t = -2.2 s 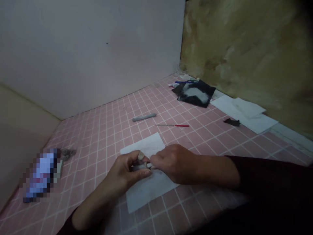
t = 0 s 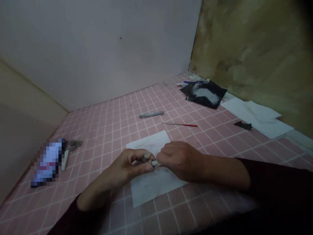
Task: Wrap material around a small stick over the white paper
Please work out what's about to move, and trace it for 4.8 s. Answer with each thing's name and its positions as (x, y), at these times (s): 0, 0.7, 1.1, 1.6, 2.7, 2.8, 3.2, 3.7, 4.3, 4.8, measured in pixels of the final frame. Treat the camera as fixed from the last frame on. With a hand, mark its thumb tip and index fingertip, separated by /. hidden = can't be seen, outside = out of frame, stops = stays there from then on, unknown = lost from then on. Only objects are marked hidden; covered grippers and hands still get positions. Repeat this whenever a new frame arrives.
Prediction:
left hand: (154, 166)/(153, 169) (155, 163)/(154, 164) (154, 165)/(152, 160) (153, 165)/(151, 165) (154, 164)/(153, 164) (155, 166)/(156, 165) (154, 164)/(151, 165) (153, 162)/(154, 161) (155, 166)/(152, 167) (155, 166)/(152, 167)
right hand: (162, 159)/(163, 164) (159, 160)/(166, 165) (161, 162)/(166, 166) (161, 162)/(166, 165) (159, 160)/(166, 165) (158, 158)/(168, 167) (159, 162)/(166, 166) (159, 161)/(168, 166) (160, 164)/(168, 168) (159, 166)/(167, 169)

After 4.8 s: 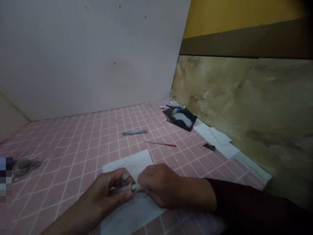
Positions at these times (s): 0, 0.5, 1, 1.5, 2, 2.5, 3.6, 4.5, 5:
small gray stick with a beige band: (129, 188) (129, 190) (129, 188) (132, 184) (131, 184) (131, 185) (137, 184) (133, 185) (137, 184)
left hand: (134, 191)/(130, 192) (134, 194)/(131, 192) (135, 194)/(132, 191) (135, 190)/(134, 187) (135, 190)/(134, 182) (135, 192)/(133, 187) stops
right hand: (138, 191)/(147, 194) (138, 191)/(146, 195) (138, 189)/(146, 194) (140, 183)/(149, 193) (140, 183)/(149, 190) (139, 185)/(148, 193) (138, 180)/(150, 194) (138, 179)/(149, 193) (139, 176)/(149, 192)

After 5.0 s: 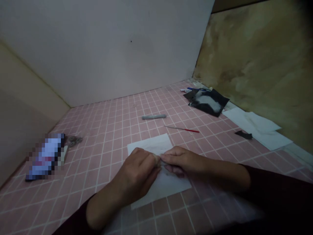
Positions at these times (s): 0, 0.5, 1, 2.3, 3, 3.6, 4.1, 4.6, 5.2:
small gray stick with a beige band: (159, 163) (158, 162) (157, 159) (154, 163) (153, 162) (154, 162) (152, 166) (152, 164) (159, 163)
right hand: (161, 156)/(171, 171) (161, 157)/(171, 171) (161, 154)/(170, 168) (161, 160)/(170, 171) (162, 162)/(171, 170) (164, 165)/(170, 170) (161, 167)/(170, 173) (161, 164)/(169, 172) (160, 157)/(170, 172)

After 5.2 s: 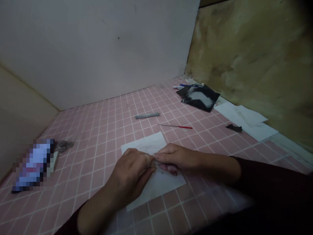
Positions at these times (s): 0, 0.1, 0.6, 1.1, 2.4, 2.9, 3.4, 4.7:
small gray stick with a beige band: (152, 163) (148, 162) (147, 162) (148, 161) (150, 161) (148, 162) (148, 165) (147, 169)
right hand: (153, 156)/(164, 170) (153, 158)/(163, 170) (154, 160)/(164, 170) (155, 159)/(164, 168) (154, 157)/(164, 170) (155, 161)/(163, 168) (153, 161)/(163, 172) (155, 167)/(161, 173)

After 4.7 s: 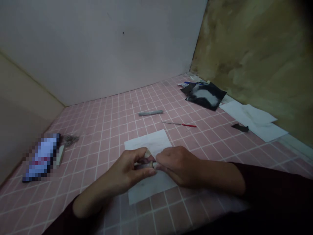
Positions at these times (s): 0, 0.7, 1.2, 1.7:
small gray stick with a beige band: (150, 165) (153, 160) (151, 157) (152, 161)
left hand: (156, 168)/(153, 166) (155, 165)/(152, 164) (154, 163)/(154, 158) (155, 165)/(153, 162)
right hand: (158, 164)/(164, 170) (156, 157)/(168, 169) stops

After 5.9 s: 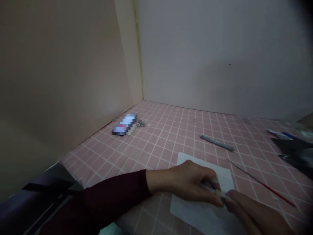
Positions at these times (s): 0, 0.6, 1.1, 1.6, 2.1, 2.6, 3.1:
small gray stick with a beige band: (217, 193) (216, 195) (216, 192) (217, 192) (217, 192) (224, 191) (215, 195)
left hand: (226, 212)/(218, 196) (219, 209)/(218, 196) (224, 205)/(219, 197) (225, 203)/(219, 197) (224, 203)/(217, 196) (223, 198)/(216, 188) (225, 211)/(209, 197)

